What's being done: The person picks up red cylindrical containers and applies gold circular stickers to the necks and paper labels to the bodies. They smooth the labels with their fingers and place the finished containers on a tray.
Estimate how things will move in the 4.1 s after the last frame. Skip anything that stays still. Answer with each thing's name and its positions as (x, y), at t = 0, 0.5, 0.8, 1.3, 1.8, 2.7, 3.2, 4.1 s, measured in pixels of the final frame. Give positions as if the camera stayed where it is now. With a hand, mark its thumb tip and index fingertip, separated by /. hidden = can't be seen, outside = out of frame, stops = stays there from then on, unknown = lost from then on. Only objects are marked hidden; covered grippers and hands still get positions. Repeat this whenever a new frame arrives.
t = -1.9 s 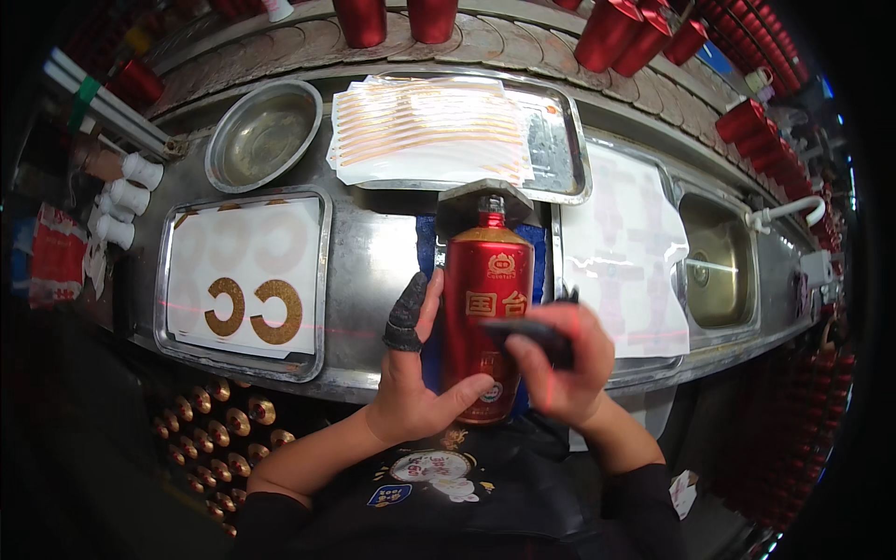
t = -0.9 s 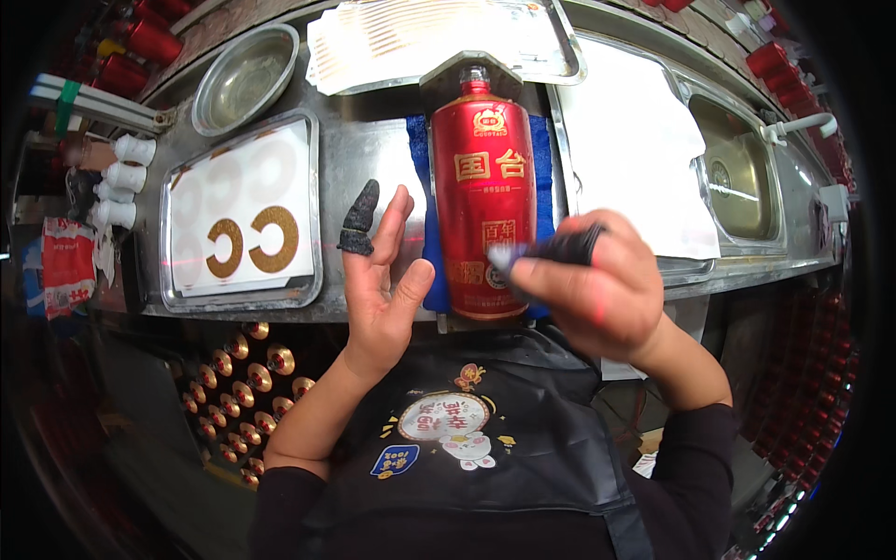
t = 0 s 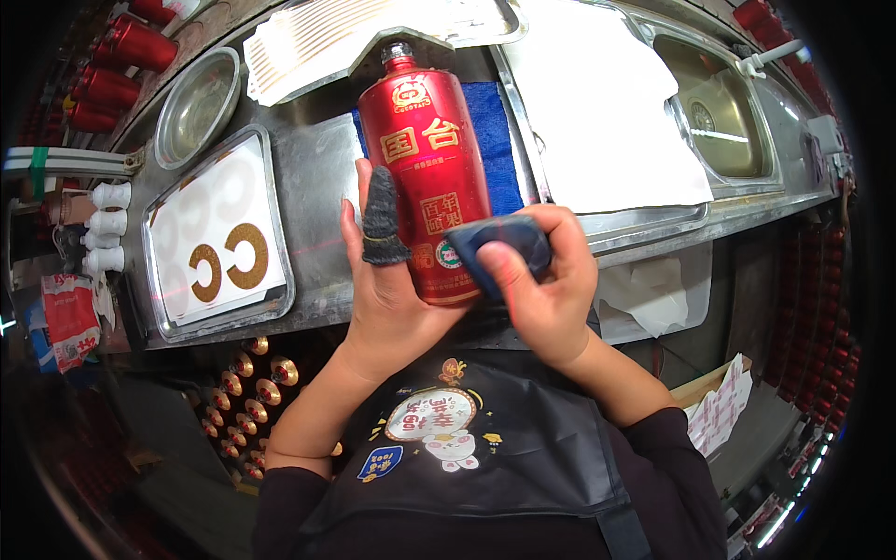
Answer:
red bottle with gold lettering: (426, 179) (425, 180) (427, 179) (425, 182) (416, 187) (429, 181) (412, 193) (427, 184)
dark blue squeegee: (497, 249) (486, 251) (528, 225) (517, 169) (476, 206) (516, 281) (437, 325) (457, 69)
left hand: (477, 292)/(386, 177) (466, 291)/(387, 184) (468, 285)/(397, 185) (466, 267)/(414, 173) (479, 270)/(406, 184) (461, 265)/(419, 217) (459, 269)/(396, 205) (487, 286)/(395, 196)
right hand: (487, 256)/(507, 234) (482, 261)/(499, 240) (517, 214)/(532, 207) (506, 164)/(523, 151) (501, 222)/(471, 203) (497, 257)/(480, 257) (475, 322)/(424, 336) (451, 103)/(470, 84)

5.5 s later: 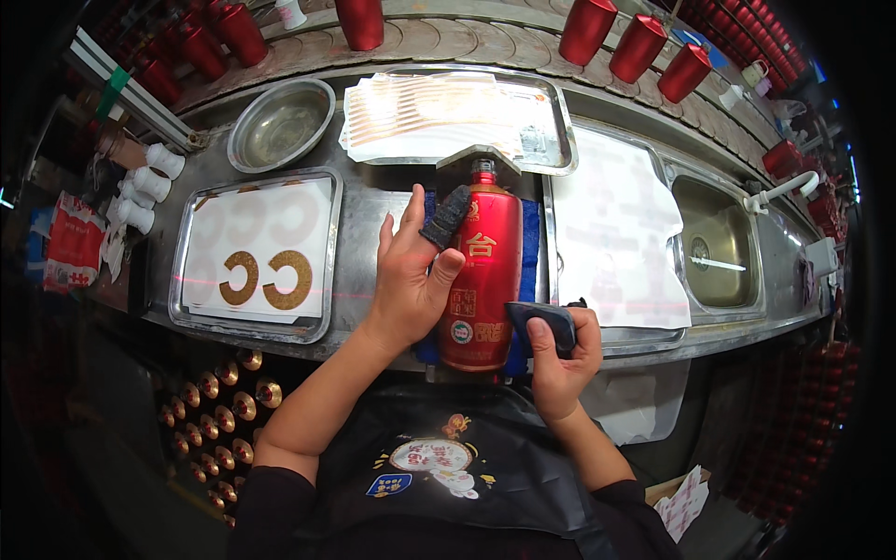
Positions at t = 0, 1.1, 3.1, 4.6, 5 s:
red bottle with gold lettering: (480, 273) (505, 274) (303, 471) stops
dark blue squeegee: (540, 325) (611, 321) (525, 344) hidden hidden
plain red bottle: hidden hidden hidden (317, 267) (383, 268)
left hand: (460, 257)/(459, 240) (512, 162)/(493, 169) (274, 283)/(252, 274) (241, 212)/(258, 189) (417, 302)/(359, 216)
right hand: (533, 323)/(547, 327) (606, 297)/(605, 275) (544, 328)/(520, 310) (393, 338)/(393, 234) (414, 338)/(410, 255)

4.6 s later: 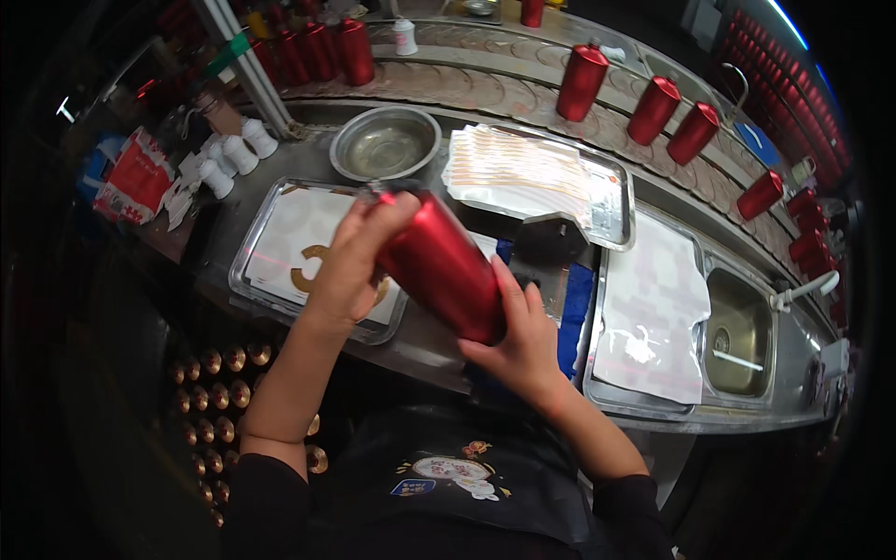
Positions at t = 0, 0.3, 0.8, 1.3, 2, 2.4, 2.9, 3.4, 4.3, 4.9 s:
dark blue squeegee: hidden hidden hidden hidden hidden hidden (561, 357) (558, 320) hidden hidden
plain red bottle: (437, 263) (486, 279) (484, 286) (484, 286) (484, 286) (484, 286) (484, 286) (484, 286) (491, 257) (488, 260)
gold C-shaped sticker: (311, 269) (311, 269) (319, 264) (304, 249) (291, 239) (368, 280) (509, 287) (504, 262) stops
left hand: (395, 199)/(405, 189) (509, 308)/(483, 233) (305, 281)/(280, 265) (288, 250)/(259, 243) (273, 233)/(263, 230) (343, 289)/(327, 262) (458, 294)/(436, 259) (456, 273)/(437, 227) (490, 279)/(475, 225) (470, 267)/(469, 226)
right hand: (466, 345)/(497, 257) (484, 348)/(501, 279) (549, 355)/(562, 285) (554, 347)/(570, 286) (523, 376)/(524, 329) (394, 348)/(397, 325) (536, 305)/(533, 267) (549, 260)/(554, 213) (520, 271)/(546, 214) (512, 273)/(543, 213)

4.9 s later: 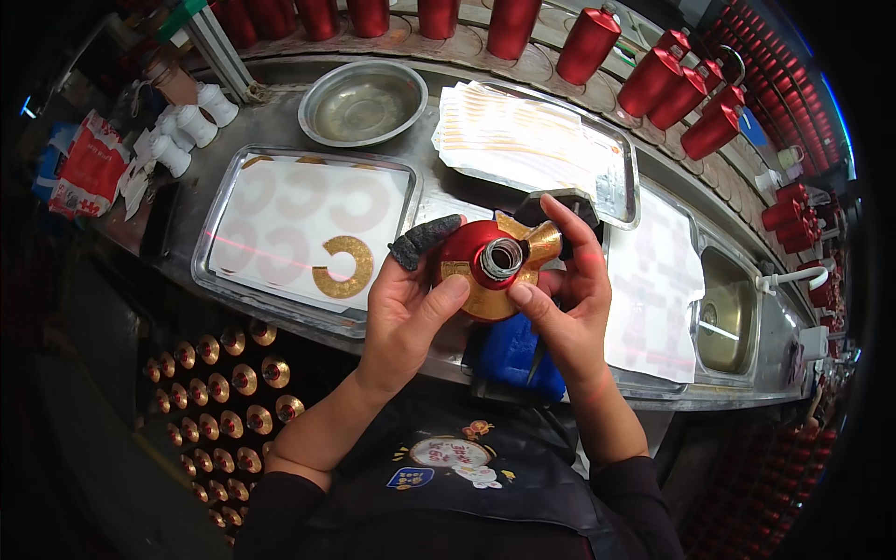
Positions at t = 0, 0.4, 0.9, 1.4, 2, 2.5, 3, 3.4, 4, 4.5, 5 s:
plain red bottle: (482, 269) (480, 264) (481, 262) (481, 260) (483, 262) (484, 270) (493, 272) (481, 292) (479, 288) (478, 287) (485, 285)
gold C-shaped sticker: (497, 276) (495, 274) (494, 273) (491, 273) (494, 270) (488, 250) (482, 263) (475, 284) (479, 282) (477, 282) (470, 284)
left hand: (459, 281)/(456, 221) (474, 294)/(456, 218) (472, 290)/(454, 216) (475, 285)/(454, 220) (469, 331)/(426, 241) (505, 318)/(489, 296) (504, 300)/(475, 215) (488, 344)/(473, 232) (472, 298)/(468, 232) (488, 301)/(469, 233) (480, 298)/(466, 218)
right hand: (512, 286)/(548, 202) (517, 286)/(542, 204) (524, 275)/(539, 203) (512, 281)/(540, 203) (498, 281)/(539, 198) (512, 237)/(520, 167) (509, 244)/(520, 162) (511, 273)/(530, 186) (490, 303)/(532, 196) (512, 283)/(531, 197) (522, 241)/(528, 179)

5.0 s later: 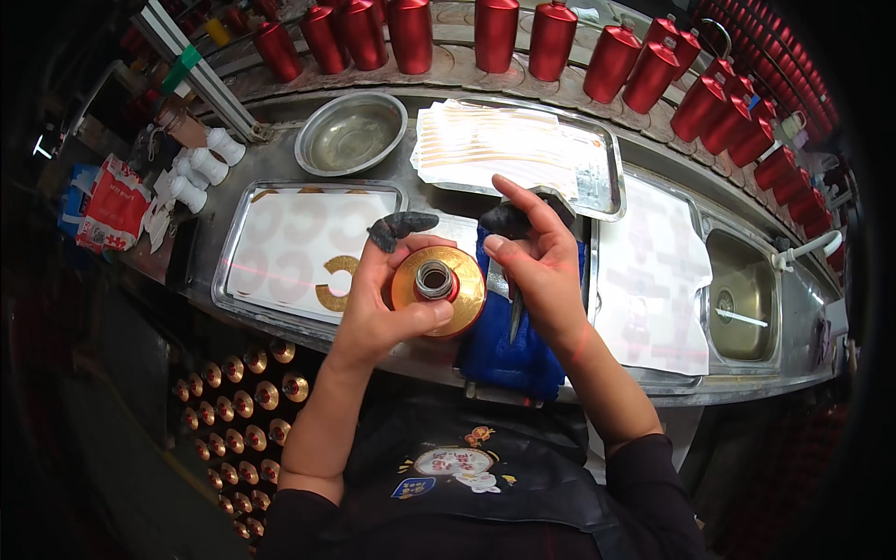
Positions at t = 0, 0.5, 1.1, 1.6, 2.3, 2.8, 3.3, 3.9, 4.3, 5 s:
dark blue squeegee: (515, 311) (508, 363) (519, 342) (519, 350) (516, 297) (493, 263) (510, 262) (471, 337) (475, 325) (473, 329)
plain red bottle: (437, 291) (424, 299) (425, 300) (426, 302) (428, 300) (428, 303) (430, 299) (438, 299) (455, 288) (454, 289)
gold C-shaped sticker: (438, 291) (425, 300) (428, 301) (429, 302) (429, 299) (431, 300) (433, 296) (443, 293) (460, 282) (460, 281)
left hand: (446, 304)/(433, 231) (432, 322)/(429, 253) (441, 323)/(427, 250) (450, 321)/(434, 257) (450, 325)/(426, 253) (437, 329)/(420, 256) (438, 336)/(419, 254) (458, 352)/(427, 265) (488, 326)/(431, 270) (481, 331)/(435, 258)
right hand: (489, 247)/(494, 186) (455, 311)/(462, 268) (459, 291)/(462, 264) (466, 297)/(464, 269) (499, 227)/(485, 239) (485, 265)/(490, 229) (504, 274)/(510, 249) (485, 352)/(474, 350) (489, 346)/(466, 344) (482, 332)/(474, 329)

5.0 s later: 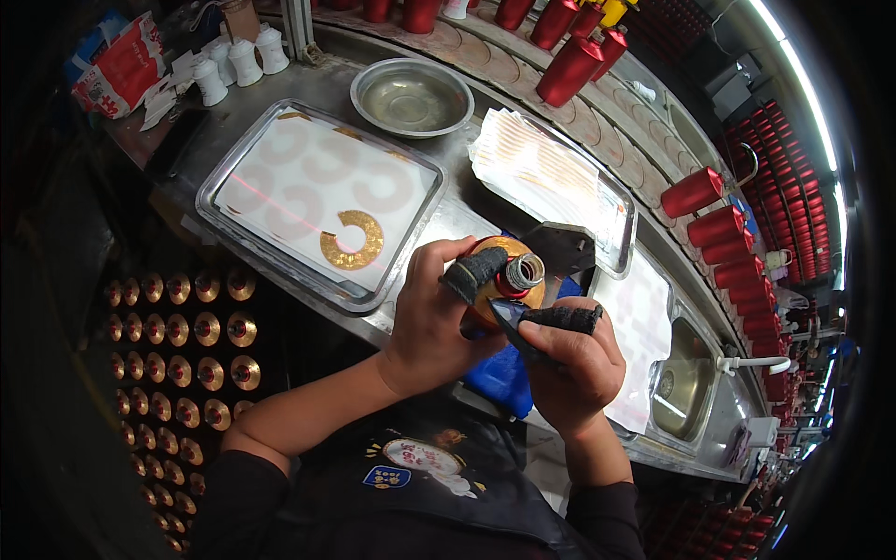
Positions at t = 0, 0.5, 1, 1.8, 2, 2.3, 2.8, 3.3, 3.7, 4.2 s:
dark blue squeegee: (518, 328) (512, 327) (512, 324) (521, 324) (539, 307) (538, 266) (546, 315) (533, 226) (529, 238) (545, 313)
plain red bottle: (498, 286) (492, 287) (487, 284) (474, 282) (471, 287) (468, 296) (471, 296) (484, 297) (478, 303) (486, 292)
gold C-shaped sticker: (507, 280) (502, 283) (493, 280) (478, 278) (473, 285) (469, 296) (472, 296) (488, 298) (485, 305) (493, 291)
left hand: (499, 333)/(503, 250) (504, 344)/(500, 248) (501, 336)/(481, 240) (500, 319)/(467, 249) (490, 334)/(474, 252) (473, 346)/(481, 252) (472, 356)/(474, 257) (469, 353)/(491, 243) (461, 357)/(488, 250) (489, 349)/(482, 246)
right hand: (519, 333)/(528, 327) (510, 337)/(521, 327) (520, 340)/(523, 324) (519, 355)/(524, 336) (530, 315)/(545, 296) (531, 267)/(545, 250) (533, 321)/(548, 304) (518, 238)/(526, 217) (518, 233)/(523, 218) (538, 325)/(550, 315)

